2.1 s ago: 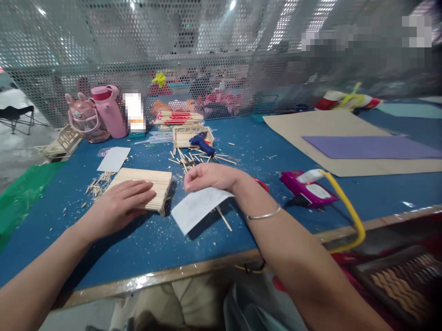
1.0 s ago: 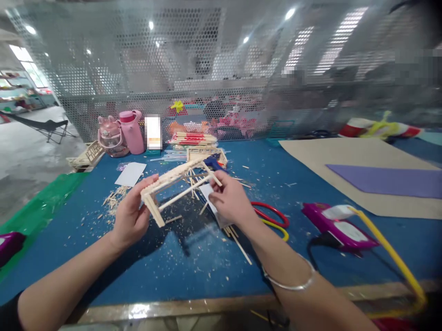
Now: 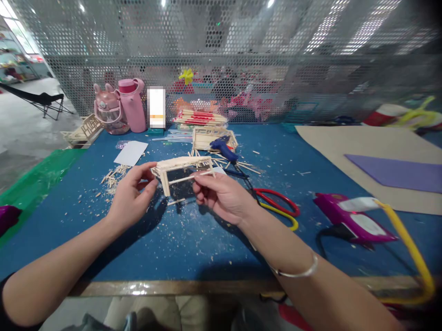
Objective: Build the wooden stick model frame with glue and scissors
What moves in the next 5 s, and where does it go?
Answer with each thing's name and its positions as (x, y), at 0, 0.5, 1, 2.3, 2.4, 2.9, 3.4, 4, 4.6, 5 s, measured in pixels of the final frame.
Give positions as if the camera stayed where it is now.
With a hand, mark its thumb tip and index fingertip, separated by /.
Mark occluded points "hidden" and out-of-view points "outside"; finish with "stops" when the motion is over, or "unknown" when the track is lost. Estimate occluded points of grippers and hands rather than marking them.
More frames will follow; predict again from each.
left hand: (156, 179)/(158, 163) (165, 196)/(160, 164) (165, 197)/(161, 165) (162, 193)/(157, 163) stops
right hand: (192, 176)/(194, 180) (189, 178)/(190, 181) (190, 178)/(191, 180) (205, 161)/(186, 176) stops

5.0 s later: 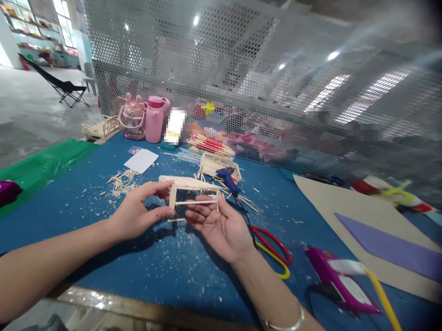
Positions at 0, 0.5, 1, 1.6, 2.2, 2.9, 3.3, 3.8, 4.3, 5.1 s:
right hand: (216, 191)/(198, 198) (195, 207)/(198, 202) (196, 205)/(198, 201) (218, 189)/(197, 200) (215, 194)/(197, 196) stops

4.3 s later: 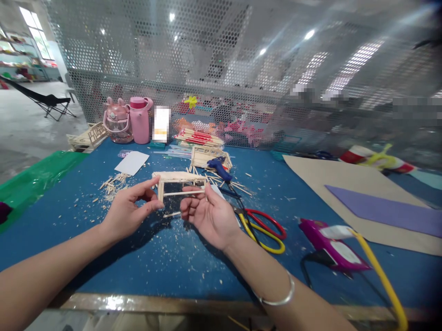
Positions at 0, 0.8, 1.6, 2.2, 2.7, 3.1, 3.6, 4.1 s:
table-shaped wooden stick model: (181, 185) (181, 185) (170, 184) (158, 210) (133, 195) (153, 218) (166, 196) (148, 191)
white sandpaper sheet: (216, 190) (216, 191) (206, 188) (216, 190) (189, 206) (190, 192) (188, 213) (165, 228)
left hand: (162, 200)/(163, 177) (162, 201)/(163, 178) (160, 178)/(162, 173) (152, 196)/(152, 196) (131, 164)/(132, 170) (162, 190)/(161, 190) (182, 181)/(183, 171) (164, 204)/(148, 184)
right hand: (203, 181)/(184, 189) (205, 181)/(185, 189) (213, 174)/(191, 195) (208, 194)/(211, 186) (185, 207)/(185, 209) (180, 194)/(180, 185) (170, 215)/(178, 197) (159, 235)/(156, 214)

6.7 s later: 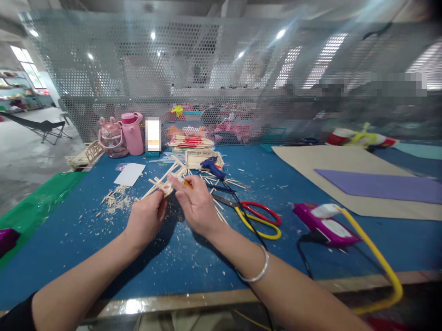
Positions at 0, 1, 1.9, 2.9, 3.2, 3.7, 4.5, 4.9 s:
table-shaped wooden stick model: (164, 181) (169, 179) (163, 172) (164, 172) stops
white sandpaper sheet: (177, 185) (174, 192) (174, 181) (174, 173) (176, 174) (175, 177) (162, 183) (173, 172)
left hand: (163, 198)/(163, 204) (163, 199)/(163, 204) (160, 192)/(161, 195) (163, 185)/(165, 187) stops
right hand: (176, 196)/(167, 179) (175, 202)/(167, 183) (171, 191)/(163, 173) (170, 186)/(163, 171) (172, 184)/(165, 170) (170, 189)/(164, 176) (163, 191)/(155, 178) (168, 185)/(161, 173)

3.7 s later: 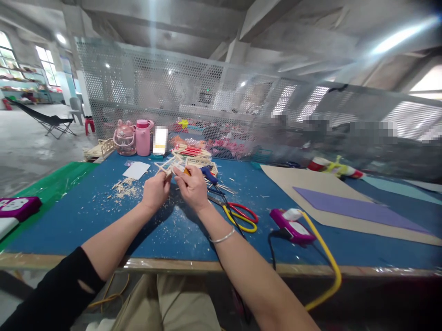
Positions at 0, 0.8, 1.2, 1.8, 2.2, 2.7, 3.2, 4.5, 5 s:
white sandpaper sheet: (180, 171) (170, 174) (179, 167) (181, 166) (171, 175) (176, 172) stops

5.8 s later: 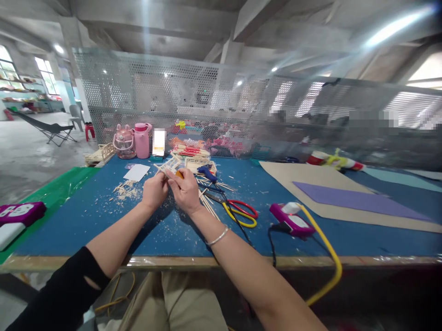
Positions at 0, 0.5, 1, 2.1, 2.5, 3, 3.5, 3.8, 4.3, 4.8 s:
right hand: (172, 178)/(168, 168) (172, 178)/(167, 169) (176, 175)/(172, 166) (174, 176)/(170, 168) (171, 178)/(166, 170) (176, 181)/(171, 163) (184, 175)/(177, 157) (174, 175)/(179, 160) (165, 181)/(160, 171) (169, 178)/(165, 168)

